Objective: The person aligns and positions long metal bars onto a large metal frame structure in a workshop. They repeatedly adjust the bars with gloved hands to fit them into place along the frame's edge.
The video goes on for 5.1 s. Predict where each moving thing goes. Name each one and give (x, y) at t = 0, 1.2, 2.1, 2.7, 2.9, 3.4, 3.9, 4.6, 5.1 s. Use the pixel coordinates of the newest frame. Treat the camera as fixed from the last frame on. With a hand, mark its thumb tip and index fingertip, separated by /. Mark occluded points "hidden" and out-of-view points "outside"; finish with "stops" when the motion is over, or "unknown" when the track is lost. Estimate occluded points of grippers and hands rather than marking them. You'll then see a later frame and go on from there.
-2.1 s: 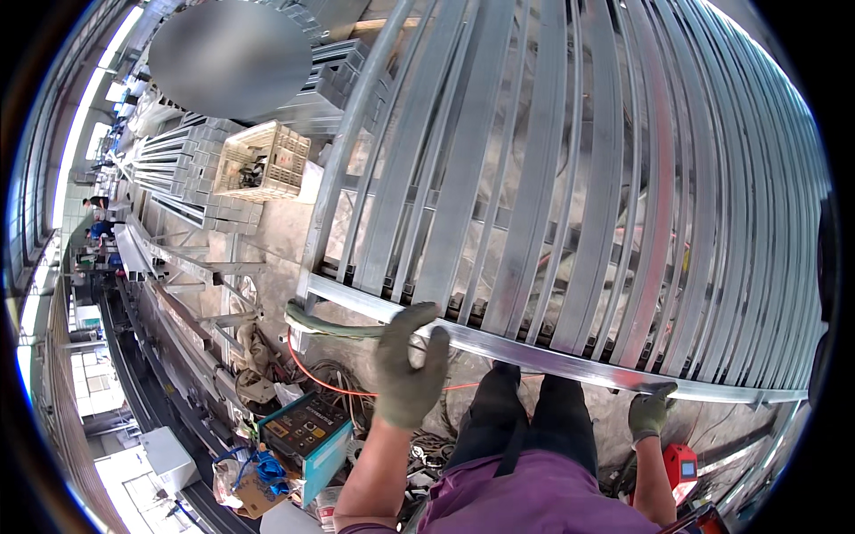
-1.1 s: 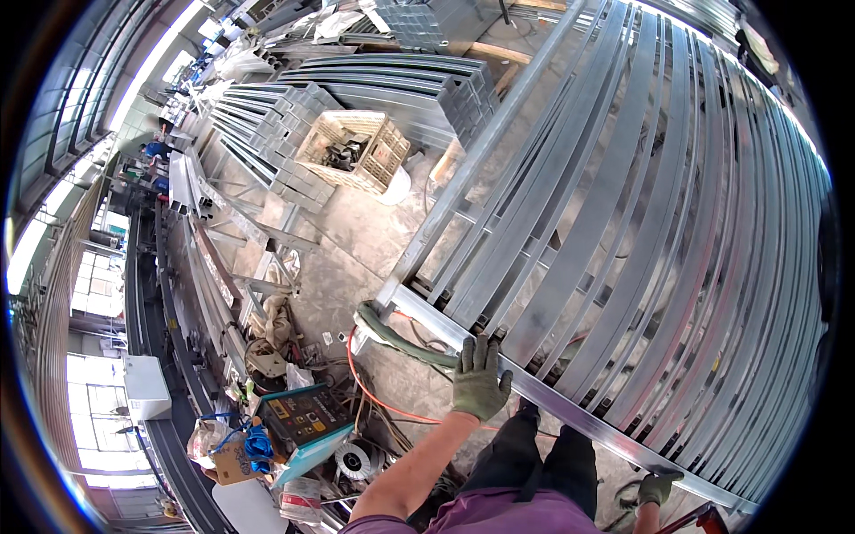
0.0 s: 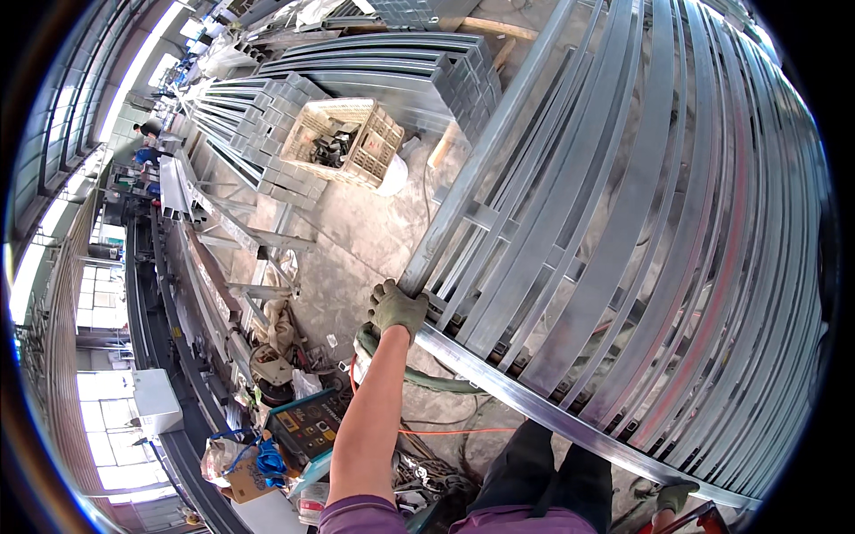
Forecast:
long square metal rail: (621, 455) (642, 468) (643, 468) (655, 470) (654, 470) (648, 469) (666, 477) (692, 488) (695, 487)
left hand: (422, 298)/(392, 284) (412, 301)/(386, 287) (406, 294)/(383, 277) (550, 387)/(564, 368) unknown
right hand: (675, 476)/(699, 478) (672, 485)/(699, 485) (666, 486)/(697, 487) (660, 479)/(693, 482) (665, 475)/(695, 481) (655, 479)/(690, 486) (649, 482)/(687, 486) (649, 487)/(684, 486) (654, 503)/(687, 485)

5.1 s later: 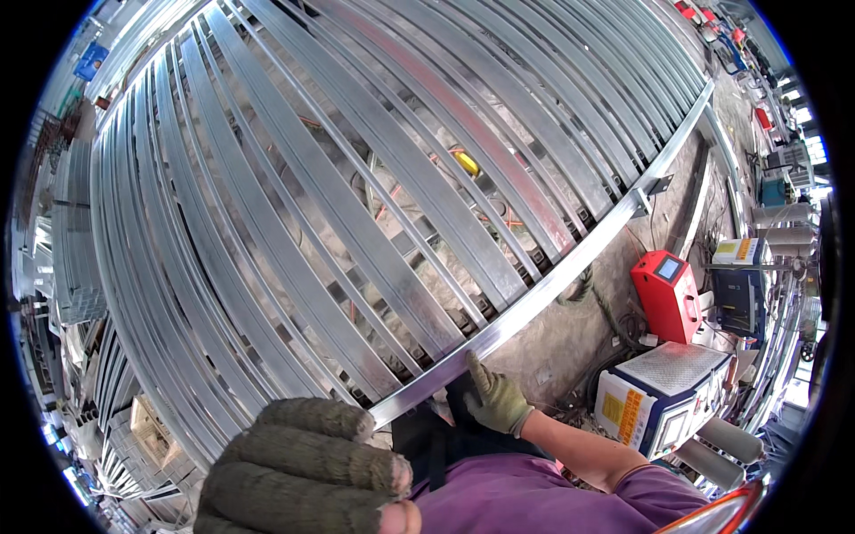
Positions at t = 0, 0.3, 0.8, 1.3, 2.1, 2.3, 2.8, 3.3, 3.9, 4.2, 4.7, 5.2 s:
red-framed glasses: (721, 513) (721, 513) (721, 513) outside (493, 270) (560, 315) (452, 461) (447, 454) (442, 459) (438, 457) (428, 439) (422, 419)
wide flat metal slat: (325, 198) (325, 198) (311, 194) (277, 209) (257, 222) (257, 222) (263, 216) (274, 196) stops
left hand: outside (393, 353)/(406, 317) (404, 285)/(391, 292) (358, 324)/(357, 328) (342, 336)/(343, 337) (343, 338)/(344, 340) (341, 335)/(341, 339) (424, 344)/(404, 321) (444, 345)/(431, 332) (444, 342)/(432, 331) (441, 341)/(429, 332) (438, 339)/(426, 332)
right hand: (472, 397)/(476, 352) (482, 394)/(475, 351) (508, 383)/(501, 353) unknown

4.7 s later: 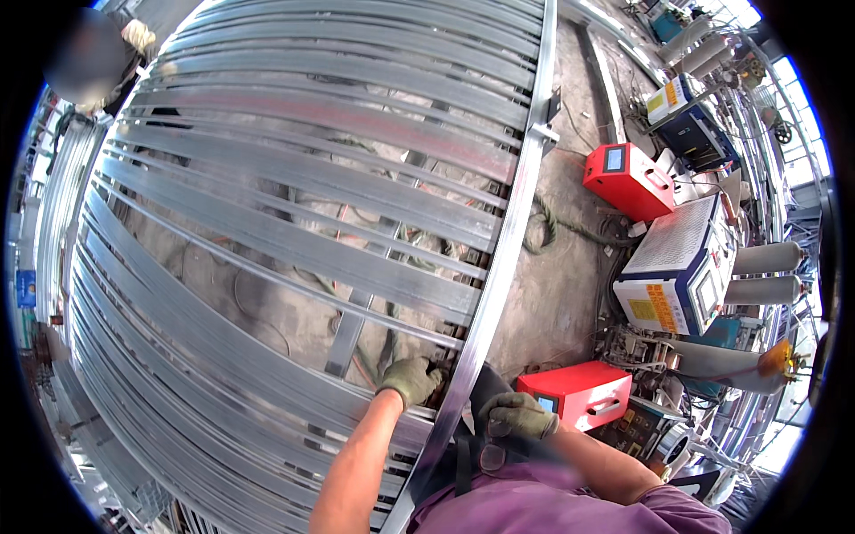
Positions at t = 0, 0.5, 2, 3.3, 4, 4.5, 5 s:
red-framed glasses: (494, 443) (482, 433) (483, 430) (484, 440) (412, 428) (392, 430) (391, 422)
left hand: (440, 371)/(427, 367) (438, 370)/(426, 367) (441, 361)/(428, 371) (434, 396)/(435, 388) (406, 456)/(403, 453) (392, 453)/(388, 450) (392, 454)/(394, 452)
right hand: (492, 415)/(484, 415) (476, 411)/(468, 413) (477, 412)/(470, 409) (480, 420)/(471, 420) (433, 422)/(433, 408) (422, 422)/(423, 411) (416, 414)/(416, 401)

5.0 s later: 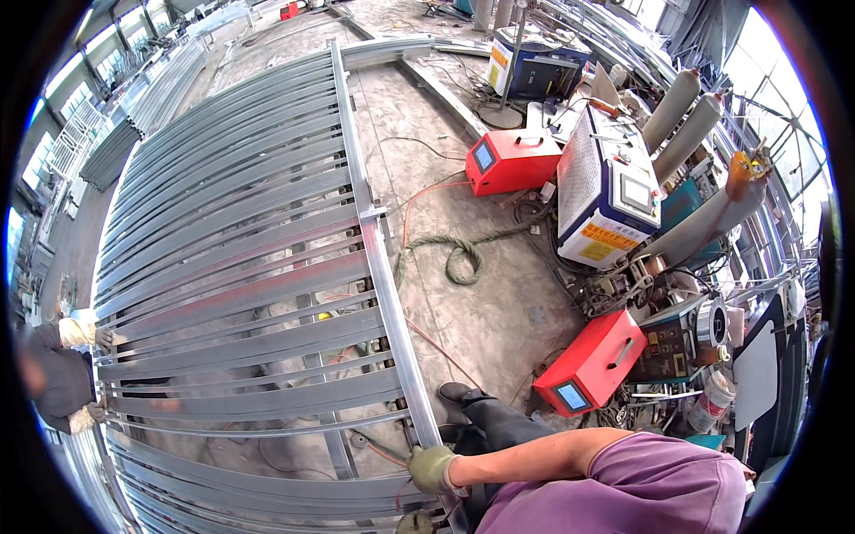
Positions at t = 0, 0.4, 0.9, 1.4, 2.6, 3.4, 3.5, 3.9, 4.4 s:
red-framed glasses: (407, 491) (413, 493) (428, 493) (479, 473) (516, 419) (536, 387) (532, 384) (495, 360) (473, 372)
left hand: (425, 513)/(429, 512) (429, 510)/(433, 509) (440, 509)/(439, 511) (430, 477)/(417, 471) (431, 455)/(421, 445) (424, 455)/(421, 449) (424, 452)/(420, 447) (415, 439)/(413, 435) (381, 484)/(355, 492)
right hand: (422, 475)/(420, 466) (426, 474)/(420, 463) (436, 476)/(432, 467) (480, 451)/(473, 452) (518, 402)/(519, 397) (540, 370)/(542, 368) (536, 366)/(539, 366) (494, 336)/(487, 343) (468, 346)/(462, 356)

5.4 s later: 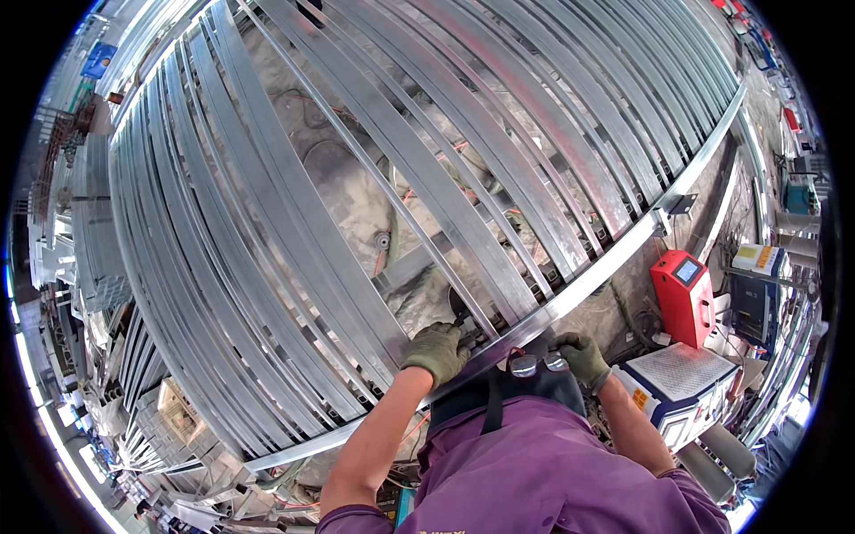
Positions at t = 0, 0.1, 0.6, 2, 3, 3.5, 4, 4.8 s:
red-framed glasses: (538, 363) (539, 364) (543, 369) (584, 346) (595, 356) (585, 364) (551, 369) (538, 369)
left hand: (468, 348)/(455, 330) (469, 348)/(454, 340) (461, 349)/(450, 343) (454, 401)/(436, 398) (449, 391)/(440, 390) (487, 370)/(463, 341) (480, 373)/(463, 339) (474, 375)/(459, 342)
right hand: (563, 352)/(552, 347) (564, 353)/(553, 348) (566, 358)/(556, 353) (598, 328)/(591, 329) (613, 344)/(604, 344) (606, 354)/(596, 352) (574, 364)/(565, 360) (564, 365)/(555, 361)

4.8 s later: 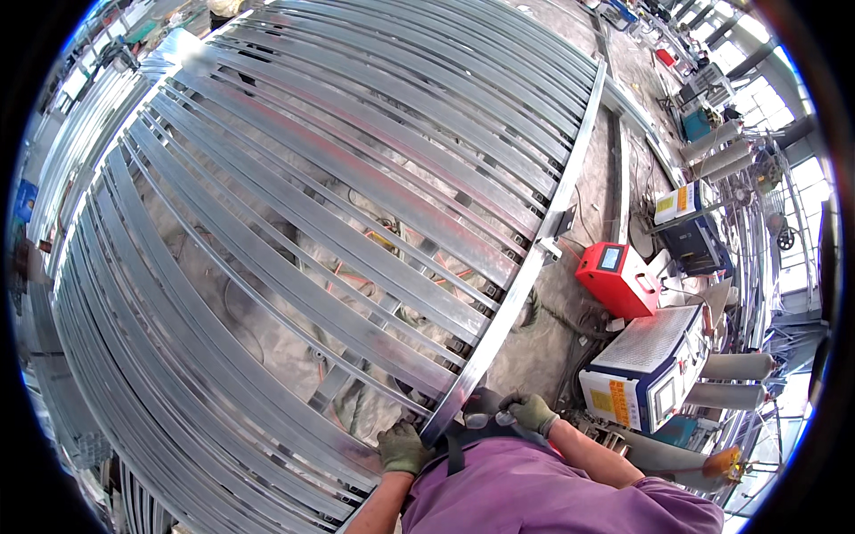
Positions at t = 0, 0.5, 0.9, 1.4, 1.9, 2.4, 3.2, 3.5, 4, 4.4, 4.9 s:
red-framed glasses: (490, 419) (495, 418) (499, 415) (496, 415) (495, 415) (501, 397) (561, 253) (565, 232) stops
left hand: (433, 447)/(408, 426) (435, 448)/(410, 428) (436, 434)/(415, 425) (432, 431)/(407, 415) (435, 427)/(409, 414) (435, 430)/(410, 424) (411, 427)/(396, 436) (410, 410)/(412, 420) (411, 421)/(419, 427) (409, 422)/(419, 426) (411, 428)/(418, 441)
right hand: (513, 406)/(504, 406) (515, 407)/(506, 408) (518, 402)/(511, 400) (511, 410)/(505, 407) (510, 408)/(503, 406) (520, 390)/(515, 390) (568, 246)/(561, 251) (568, 225)/(560, 231) (561, 225)/(555, 228) stops

